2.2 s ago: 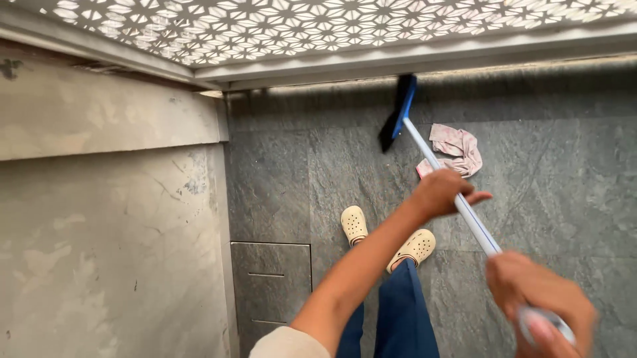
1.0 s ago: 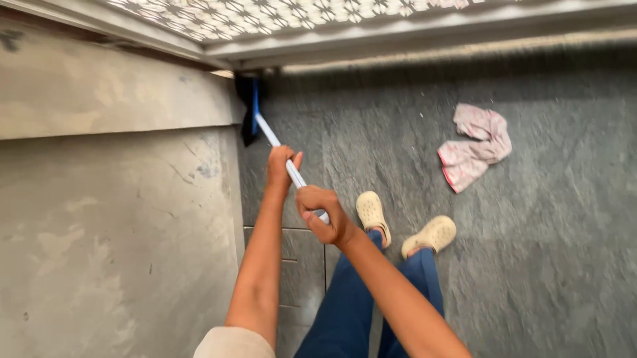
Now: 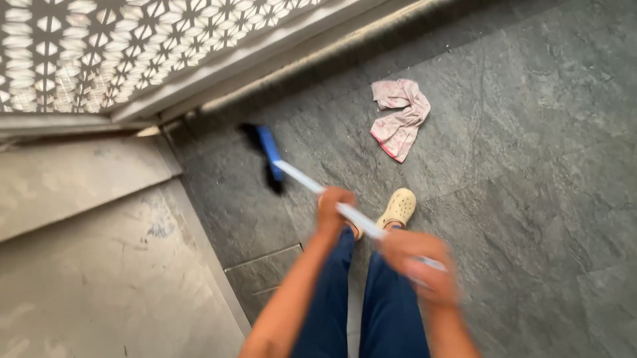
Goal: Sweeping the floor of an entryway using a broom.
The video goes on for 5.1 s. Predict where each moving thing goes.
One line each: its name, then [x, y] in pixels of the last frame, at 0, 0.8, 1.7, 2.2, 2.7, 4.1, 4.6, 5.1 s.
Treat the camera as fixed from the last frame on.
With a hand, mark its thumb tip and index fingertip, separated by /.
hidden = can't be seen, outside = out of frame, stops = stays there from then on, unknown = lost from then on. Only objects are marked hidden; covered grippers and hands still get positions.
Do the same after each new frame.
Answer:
blue broom with white handle: [320, 191] [232, 245] [440, 245] [277, 312] [464, 279] outside outside [609, 143]
left hand: [357, 194]/[355, 196] [275, 240]/[270, 245] [485, 228]/[478, 232] [311, 290]/[307, 299] [517, 269]/[498, 272] outside outside [565, 153]/[558, 167]
right hand: [421, 272]/[414, 270] [305, 309]/[310, 306] outside outside outside outside outside outside

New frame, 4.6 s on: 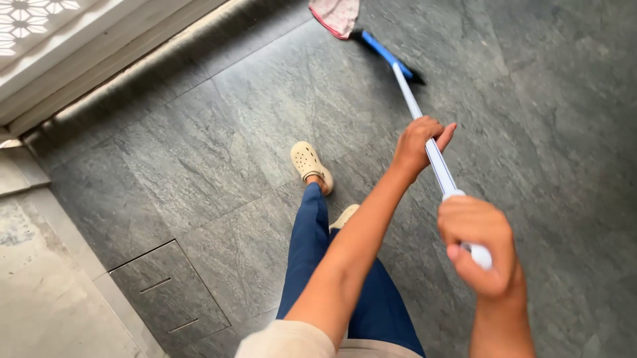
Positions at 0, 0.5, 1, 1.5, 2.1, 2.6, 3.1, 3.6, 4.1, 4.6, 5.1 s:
blue broom with white handle: [418, 117] [171, 117] outside [180, 18] outside [295, 13] outside outside outside outside outside
pink cloth rag: [335, 14] [335, 14] [335, 14] [335, 14] [335, 14] [335, 14] outside outside stops
left hand: [452, 128]/[434, 143] [226, 130]/[218, 143] [338, 3]/[332, 9] [252, 58]/[245, 57] outside [331, 39]/[323, 53] outside outside/[384, 8] outside outside outside
right hand: [452, 262]/[466, 248] [211, 164]/[217, 160] outside [263, 7]/[261, 50] outside outside/[400, 12] outside outside outside outside outside

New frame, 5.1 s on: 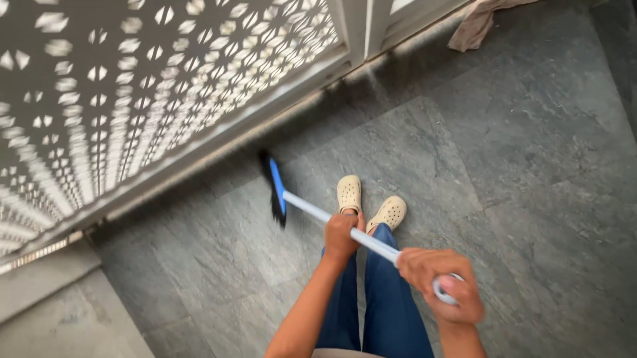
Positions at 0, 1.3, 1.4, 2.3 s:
blue broom with white handle: [328, 219] [389, 204] [383, 199] [348, 205]
left hand: [362, 215]/[355, 231] [444, 220]/[428, 228] [431, 204]/[417, 210] [408, 197]/[398, 203]
right hand: [446, 290]/[438, 294] outside outside outside

